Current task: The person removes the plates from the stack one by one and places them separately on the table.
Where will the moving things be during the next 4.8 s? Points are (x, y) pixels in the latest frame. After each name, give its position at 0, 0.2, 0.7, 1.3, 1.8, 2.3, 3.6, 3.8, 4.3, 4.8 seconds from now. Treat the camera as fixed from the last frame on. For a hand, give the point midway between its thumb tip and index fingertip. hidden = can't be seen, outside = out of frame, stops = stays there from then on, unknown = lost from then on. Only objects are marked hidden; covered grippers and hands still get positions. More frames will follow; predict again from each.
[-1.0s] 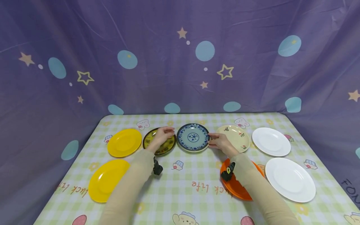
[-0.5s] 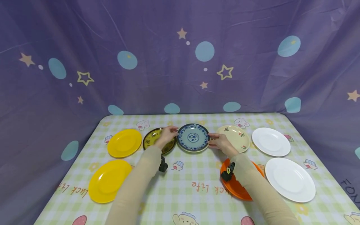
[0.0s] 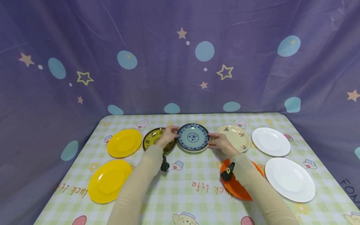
blue floral patterned plate: (193, 137) (193, 137) (193, 137) (191, 137) (188, 137) (181, 142) (164, 169) (161, 173) (156, 179) hidden
left hand: (175, 131) (176, 132) (175, 131) (173, 132) (168, 133) (161, 137) (145, 159) (143, 161) (140, 164) unknown

